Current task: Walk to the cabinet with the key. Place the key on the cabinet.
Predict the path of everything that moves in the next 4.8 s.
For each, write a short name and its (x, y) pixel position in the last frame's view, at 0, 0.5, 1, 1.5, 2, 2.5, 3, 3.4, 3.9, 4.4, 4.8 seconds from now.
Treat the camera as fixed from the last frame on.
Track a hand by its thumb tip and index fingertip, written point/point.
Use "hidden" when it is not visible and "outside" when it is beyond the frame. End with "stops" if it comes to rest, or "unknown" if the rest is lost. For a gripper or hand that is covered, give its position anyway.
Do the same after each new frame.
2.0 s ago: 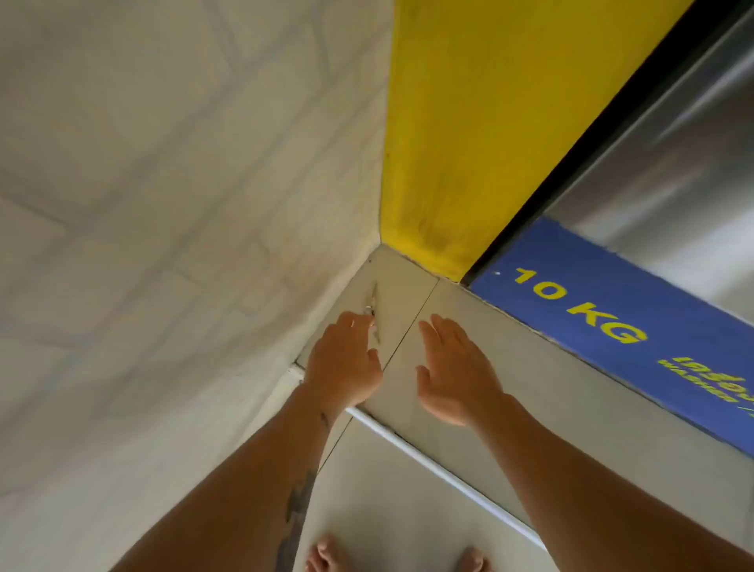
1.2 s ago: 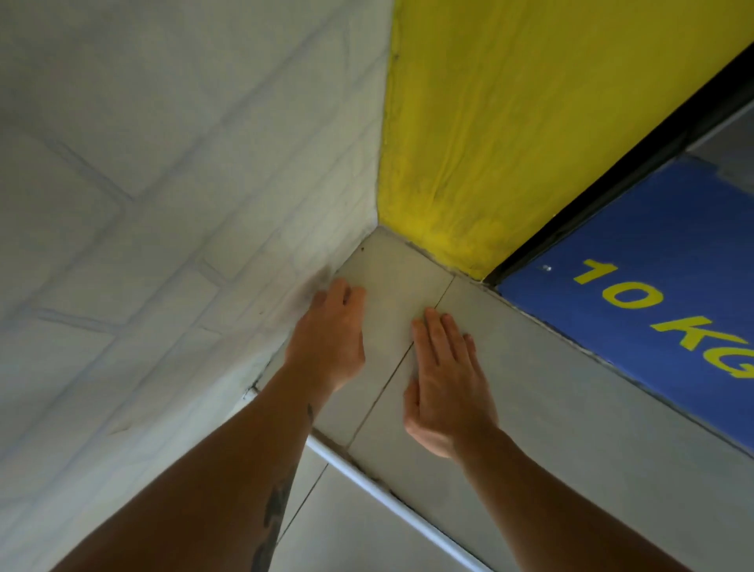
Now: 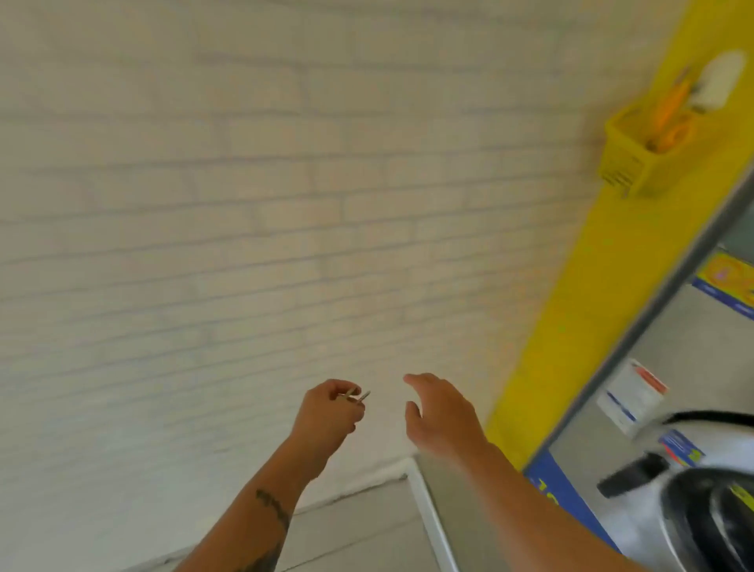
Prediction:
small metal keys on a ring: (356, 396) outside hidden hidden hidden hidden hidden hidden hidden hidden hidden
left hand: (358, 417)/(361, 398) outside unknown
right hand: (412, 397)/(406, 368) outside unknown

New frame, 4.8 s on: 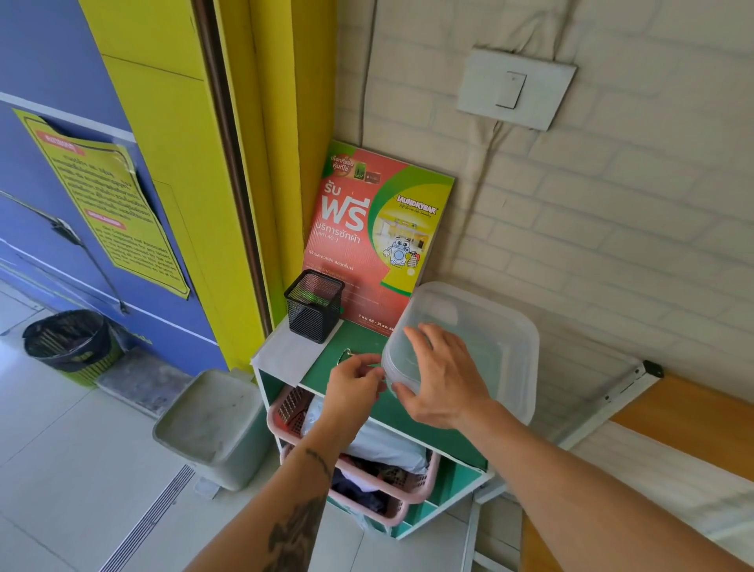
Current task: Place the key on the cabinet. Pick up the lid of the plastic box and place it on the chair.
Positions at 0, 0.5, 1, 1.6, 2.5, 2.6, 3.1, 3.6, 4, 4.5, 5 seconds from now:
clear plastic lid: (467, 351) (466, 349) (485, 330) (485, 340) (538, 354) (575, 383) (678, 523) (605, 568) outside (592, 563) (592, 563)
left hand: (378, 372)/(385, 365) (380, 376)/(387, 366) (381, 376)/(386, 365) (404, 314)/(423, 319) (486, 329)/(479, 307) (519, 352)/(509, 327) (624, 515)/(627, 515) (564, 553)/(566, 552) (566, 570)/(555, 545) (622, 537)/(628, 526) (665, 475)/(684, 462)
right hand: (397, 386)/(413, 335) (400, 371)/(412, 326) (443, 332)/(448, 312) (435, 369)/(434, 337) (594, 387)/(623, 359) (632, 413)/(659, 382) (740, 569)/(753, 529) outside/(649, 571) outside outside/(681, 534) (685, 473)/(668, 424)

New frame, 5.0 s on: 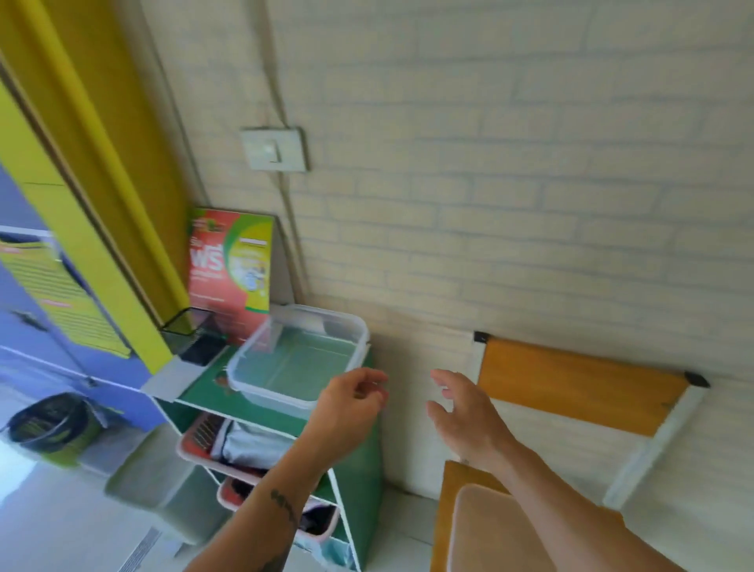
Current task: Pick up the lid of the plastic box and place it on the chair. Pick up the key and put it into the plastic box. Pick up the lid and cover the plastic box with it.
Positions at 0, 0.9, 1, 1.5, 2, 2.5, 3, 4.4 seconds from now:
small metal keys on a ring: (224, 383) (224, 383) (224, 383) (233, 378) (249, 332) (297, 343) (294, 377) (294, 377)
left hand: (379, 397)/(393, 385) (207, 356)/(221, 344) (212, 376)/(229, 358) (217, 383)/(232, 374) (249, 333)/(260, 324) (292, 341)/(298, 335) (283, 343)/(299, 337) (479, 544)/(478, 509)
right hand: (427, 401)/(432, 369) (335, 358)/(355, 334) (340, 365)/(355, 334) (339, 373)/(358, 335) (339, 375)/(358, 334) (339, 376)/(359, 335) (334, 374)/(358, 333) outside/(553, 547)

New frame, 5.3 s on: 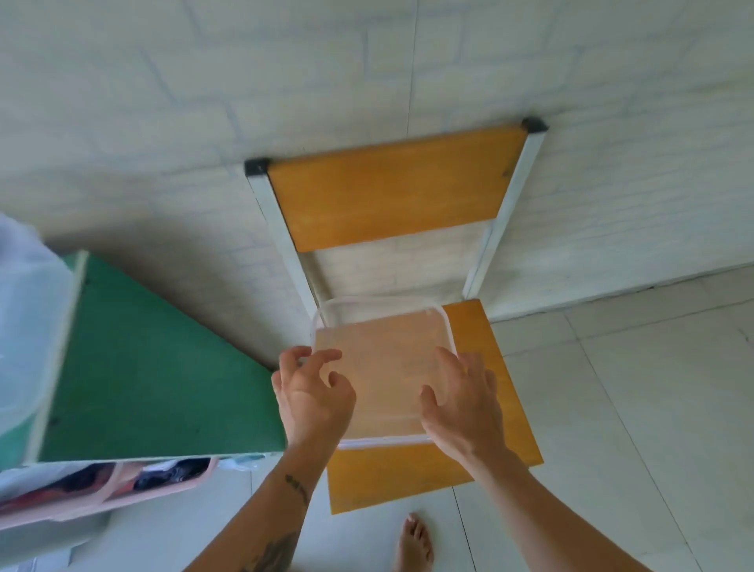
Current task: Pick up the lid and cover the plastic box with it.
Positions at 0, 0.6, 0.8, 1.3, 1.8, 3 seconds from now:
clear plastic lid: (383, 370) (192, 274) (29, 273) outside outside outside
left hand: (328, 375)/(340, 353) (33, 305)/(55, 258) outside outside outside outside
right hand: (425, 386)/(439, 345) (273, 299)/(293, 222) (108, 285)/(137, 198) outside outside outside

